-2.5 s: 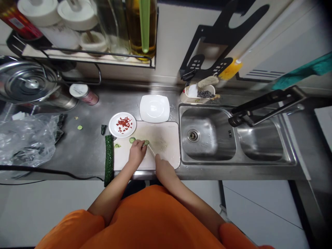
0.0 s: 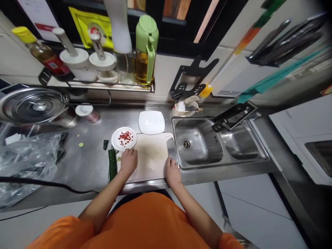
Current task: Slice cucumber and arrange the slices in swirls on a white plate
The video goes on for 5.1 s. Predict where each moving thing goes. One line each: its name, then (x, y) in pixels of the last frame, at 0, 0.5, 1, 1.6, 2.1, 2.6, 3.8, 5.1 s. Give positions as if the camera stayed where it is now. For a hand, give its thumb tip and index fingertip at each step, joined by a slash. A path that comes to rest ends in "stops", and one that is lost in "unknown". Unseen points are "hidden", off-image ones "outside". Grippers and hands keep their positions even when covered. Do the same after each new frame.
white square plate: (151, 122) (151, 122) (153, 123) (154, 148) stops
thin cucumber slice: hidden hidden hidden hidden hidden (133, 152) (151, 151) (152, 138)
right hand: (170, 167)/(169, 157) (169, 133)/(169, 133) (167, 127)/(164, 124) (168, 155)/(167, 153) (168, 156)/(168, 153) (165, 156)/(165, 150) (153, 149)/(152, 150) (155, 140)/(153, 142)

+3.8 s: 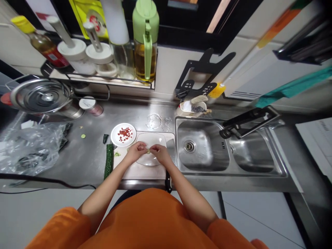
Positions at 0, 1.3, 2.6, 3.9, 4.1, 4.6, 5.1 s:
thin cucumber slice: (148, 151) (151, 137) stops
thin cucumber slice: hidden hidden hidden hidden (131, 149) (145, 151) (150, 148)
left hand: (149, 150)/(146, 147) (150, 135)/(152, 135) (149, 142)/(153, 137) (128, 151)/(128, 149) (129, 151)/(128, 151) (146, 150)/(144, 150) (149, 148)/(149, 146)
right hand: (150, 149)/(150, 150) (154, 139)/(153, 141) (154, 146)/(151, 140) (156, 156)/(153, 152) (155, 155)/(152, 153) (147, 149)/(147, 149) (153, 148)/(152, 149)

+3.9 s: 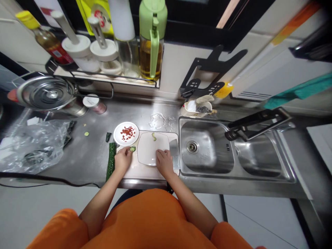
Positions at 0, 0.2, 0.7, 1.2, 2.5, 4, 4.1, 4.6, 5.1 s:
thin cucumber slice: hidden (134, 149) (148, 151) (153, 148) (154, 137) stops
left hand: (131, 150)/(131, 148) (132, 150)/(130, 150) (149, 151)/(147, 150) (152, 148)/(152, 146) (151, 137)/(151, 136) (149, 138)/(150, 137) (144, 138)/(146, 137) (132, 150)/(130, 148) (132, 151)/(131, 149)
right hand: (158, 156)/(156, 152) (157, 156)/(154, 153) (150, 149)/(149, 149) (156, 148)/(155, 149) (158, 134)/(156, 136) (160, 136)/(158, 137) (161, 138)/(159, 138) (158, 155)/(156, 155) (157, 157)/(155, 158)

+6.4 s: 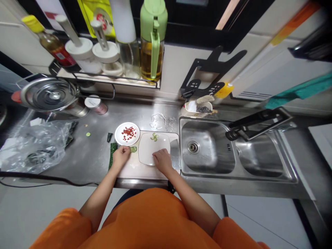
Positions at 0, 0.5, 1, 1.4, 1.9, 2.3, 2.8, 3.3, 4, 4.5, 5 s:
thin cucumber slice: hidden hidden (133, 149) (143, 149) (156, 149) (163, 149) (166, 149) stops
left hand: (129, 150)/(129, 150) (130, 150)/(130, 151) (127, 150)/(127, 150) (142, 148)/(142, 147) (155, 150)/(153, 148) (160, 150)/(162, 150) (163, 153)/(164, 153) (161, 156)/(163, 152) (163, 157)/(164, 150) (162, 157)/(164, 150) (132, 147)/(132, 143)
right hand: (155, 156)/(153, 157) (150, 154)/(148, 155) (136, 152)/(136, 152) (145, 147)/(143, 147) (157, 148)/(157, 148) (166, 147)/(166, 148) (167, 147)/(167, 148) (169, 154)/(168, 150) (169, 157)/(168, 147) (169, 156)/(169, 147) (172, 155)/(170, 150)

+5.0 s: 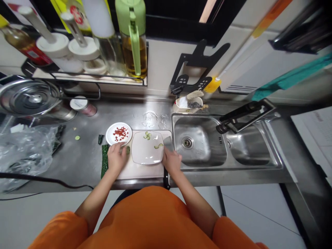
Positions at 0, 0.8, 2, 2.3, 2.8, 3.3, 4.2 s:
thin cucumber slice: hidden (127, 150) (136, 151) (145, 154) (149, 154) (154, 156) (159, 147)
left hand: (124, 147)/(124, 143) (126, 152)/(124, 149) (134, 151)/(133, 151) (145, 154)/(145, 153) (147, 149)/(148, 156) (154, 153)/(153, 150) (157, 144)/(158, 143)
right hand: (165, 152)/(163, 147) (157, 159)/(156, 157) (151, 155)/(148, 153) (148, 153)/(146, 152) (152, 154)/(151, 155) (157, 156)/(156, 157) (162, 148)/(162, 150)

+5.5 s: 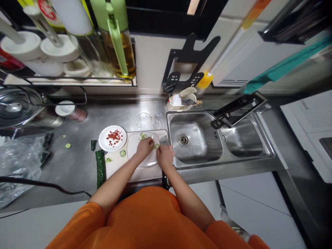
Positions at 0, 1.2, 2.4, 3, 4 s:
thin cucumber slice: hidden hidden (125, 153) (128, 154) (146, 159)
left hand: (153, 144)/(154, 143) (122, 154)/(122, 152) (123, 154)/(123, 154) (125, 153)/(126, 153) (147, 154)/(146, 155)
right hand: (159, 149)/(158, 150) (158, 155)/(157, 156) (155, 155)/(154, 157) (151, 156)/(150, 158) (150, 156)/(149, 158)

